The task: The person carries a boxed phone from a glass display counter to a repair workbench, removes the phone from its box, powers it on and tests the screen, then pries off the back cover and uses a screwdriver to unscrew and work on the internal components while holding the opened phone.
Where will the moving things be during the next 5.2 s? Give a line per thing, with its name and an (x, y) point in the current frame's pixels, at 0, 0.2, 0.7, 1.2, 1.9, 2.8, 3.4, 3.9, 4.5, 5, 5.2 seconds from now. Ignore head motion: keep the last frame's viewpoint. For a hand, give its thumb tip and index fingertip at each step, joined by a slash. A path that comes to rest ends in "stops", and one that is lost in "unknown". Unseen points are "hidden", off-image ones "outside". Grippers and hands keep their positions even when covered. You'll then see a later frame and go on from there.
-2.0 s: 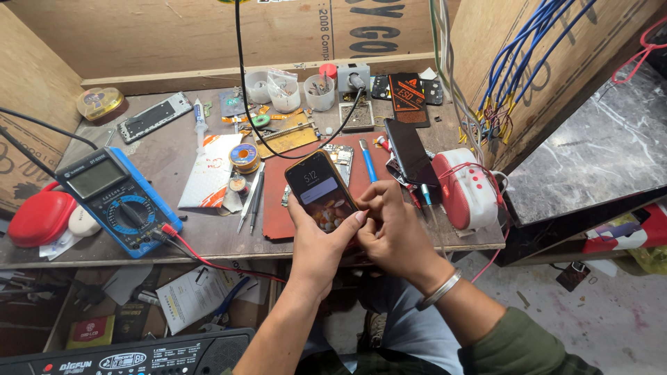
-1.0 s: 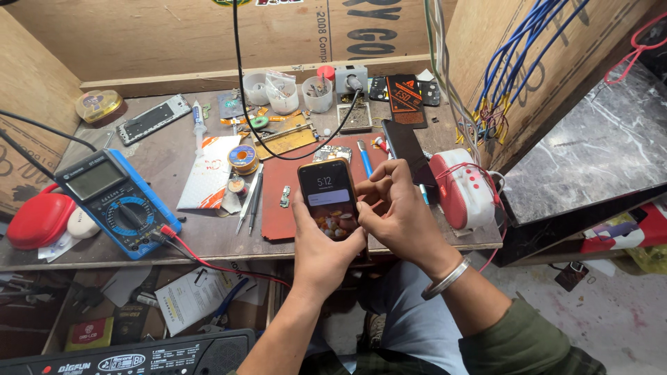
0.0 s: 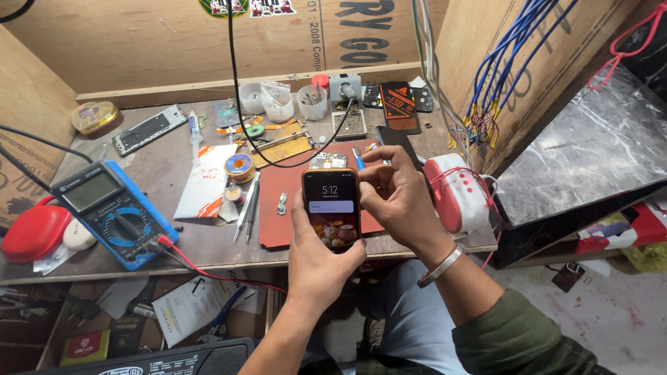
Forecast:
blue smartphone: (332, 210) (334, 210) (340, 212) (342, 217) (338, 219) (340, 220) (335, 220) (337, 192) (342, 199) stops
orange translucent phone case: (330, 171) (331, 170) (337, 174) (339, 177) (337, 180) (344, 182) (341, 182) (349, 180) (351, 187) (352, 183) (344, 179)
left hand: (362, 241)/(310, 186) (359, 241)/(305, 186) (367, 246)/(312, 193) (369, 251)/(312, 193) (361, 252)/(306, 190) (359, 259)/(319, 189) (359, 255)/(320, 190) (344, 221)/(311, 151) (353, 227)/(332, 161) (358, 231)/(338, 160) (360, 231)/(336, 161)
right hand: (362, 185)/(368, 159) (361, 189)/(368, 162) (362, 190)/(373, 174) (368, 187)/(376, 176) (369, 190)/(377, 181) (374, 201)/(379, 187) (365, 193)/(369, 183) (346, 205)/(352, 180) (365, 201)/(353, 166) (375, 209)/(345, 162) (366, 194)/(342, 167)

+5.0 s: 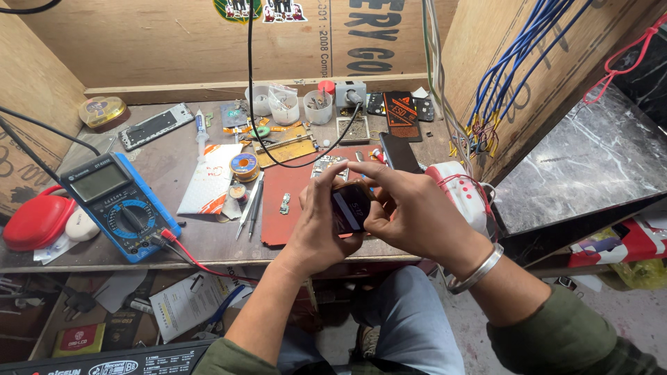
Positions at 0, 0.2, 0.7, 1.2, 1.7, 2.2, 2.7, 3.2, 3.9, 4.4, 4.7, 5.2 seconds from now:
blue smartphone: (349, 208) (347, 205) (347, 210) (351, 207) (320, 198) (282, 196) (268, 200) (279, 212) (285, 217) (291, 216) (292, 215) (272, 208)
orange translucent phone case: (355, 185) (348, 182) (346, 186) (380, 207) (342, 195) (340, 198) (412, 242) (515, 251) (561, 183) (540, 188) stops
left hand: (358, 234)/(343, 163) (360, 234)/(340, 164) (361, 234)/(340, 170) (366, 233)/(348, 176) (339, 230)/(310, 169) (265, 206)/(264, 151) (205, 198)/(247, 157) (227, 199)/(270, 171) (234, 202)/(273, 176) (241, 202)/(280, 175) (245, 202)/(288, 175) (253, 200)/(285, 168)
right hand: (377, 212)/(350, 164) (369, 196)/(347, 169) (366, 193)/(368, 164) (361, 182)/(363, 161) (337, 181)/(322, 164) (342, 226)/(347, 153) (432, 283)/(461, 216) (530, 303)/(598, 237) (549, 195)/(618, 185) (525, 272)/(498, 274) (319, 301)/(318, 226) (254, 237)/(262, 163)

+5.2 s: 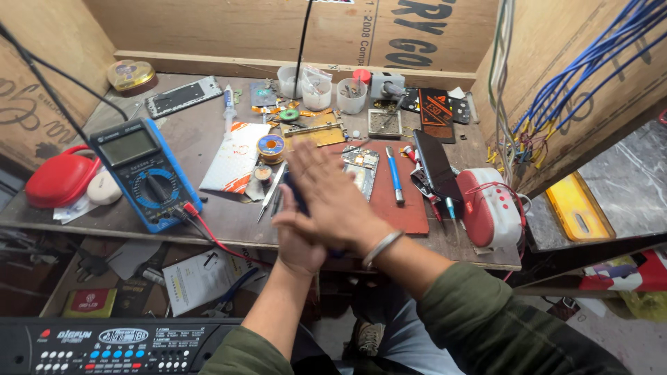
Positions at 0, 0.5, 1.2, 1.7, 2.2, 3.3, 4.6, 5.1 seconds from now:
blue smartphone: (295, 195) (321, 199) (357, 187) (354, 199) (364, 200) (374, 208) (605, 205) (522, 217)
left hand: (277, 184)/(312, 155) (273, 185)/(320, 161) (324, 186)/(317, 153) (330, 191)/(318, 157) (331, 193)/(318, 157) (353, 203)/(345, 166) (578, 151)/(565, 140) (513, 177)/(512, 163)
right hand: (276, 222)/(291, 147) (338, 320)/(316, 251) (374, 217)/(380, 185) (365, 232)/(374, 201) (376, 217)/(378, 192) (390, 207)/(377, 213) (616, 225)/(581, 232) (538, 230)/(511, 221)

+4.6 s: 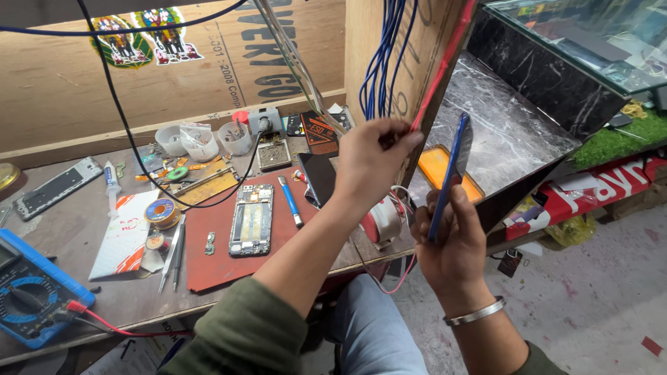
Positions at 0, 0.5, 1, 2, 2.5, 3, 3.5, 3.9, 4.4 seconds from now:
blue smartphone: (451, 175) (396, 205) (399, 212) (398, 216) (404, 207) (401, 212) (353, 222) (301, 228) (298, 233)
red cord with SIM ejector pin: (443, 68) (409, 80) (417, 84) (418, 86) (418, 87) (452, 70) stops
left hand: (418, 137)/(408, 130) (365, 176)/(363, 164) (382, 175)/(376, 167) (381, 178)/(378, 168) (379, 174)/(374, 169) (369, 148)/(355, 117) (316, 201)/(292, 170) (271, 214)/(262, 203) (266, 218)/(252, 208)
right hand: (463, 189)/(444, 203) (409, 213)/(390, 211) (410, 214)/(384, 216) (412, 217)/(388, 216) (398, 224)/(408, 196) (395, 226)/(404, 204) (343, 238)/(363, 212) (293, 244)/(309, 217) (290, 247)/(305, 223)

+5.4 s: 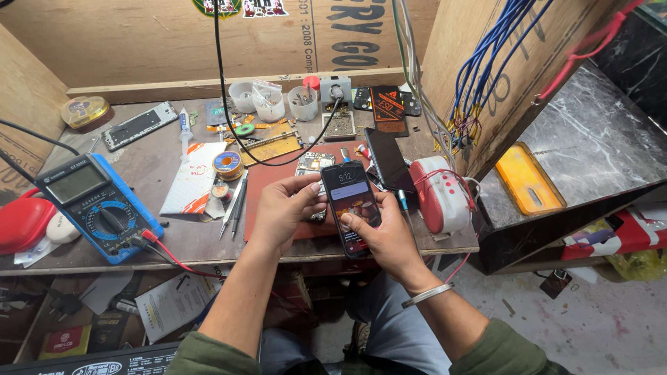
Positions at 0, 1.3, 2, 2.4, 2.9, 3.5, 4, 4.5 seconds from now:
blue smartphone: (352, 208) (341, 197) (335, 203) (344, 204) (352, 208) (284, 199) (289, 194) (292, 194)
small SIM card tray: (322, 190) (557, 193) (515, 177) stops
left hand: (317, 184)/(323, 179) (546, 183)/(546, 187) (517, 167)/(519, 162) (576, 228)/(572, 217) (328, 260)/(342, 247) (286, 195)/(271, 175) (308, 196)/(282, 171) (310, 196)/(264, 156)
right hand: (346, 216)/(361, 199) (331, 214)/(358, 194) (332, 224)/(358, 203) (350, 204)/(357, 197) (347, 226)/(348, 218) (332, 228)/(321, 222) (329, 221)/(324, 220) (326, 215)/(330, 224)

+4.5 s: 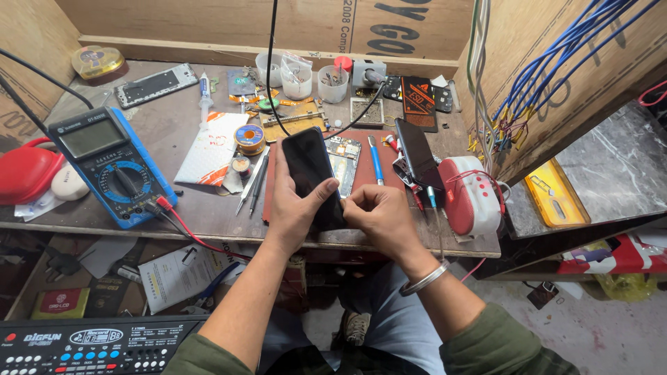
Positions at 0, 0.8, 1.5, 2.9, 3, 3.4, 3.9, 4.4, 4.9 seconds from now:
blue smartphone: (314, 178) (327, 194) (333, 195) (326, 186) (322, 185) (326, 189) (331, 192) stops
left hand: (335, 182)/(287, 135) (350, 198)/(316, 142) (345, 228)/(318, 158) (328, 170)/(291, 149) (332, 169)/(287, 146) (328, 168)/(308, 144) (325, 167)/(310, 149) (338, 173)/(314, 149) (340, 177)/(307, 150)
right hand: (345, 203)/(347, 213) (348, 153)/(342, 141) (358, 178)/(354, 171) (371, 213)/(364, 202) (364, 216)/(360, 208) (354, 191)/(366, 177) (372, 199)/(370, 185) (358, 206)/(359, 192) (358, 207)/(350, 194)

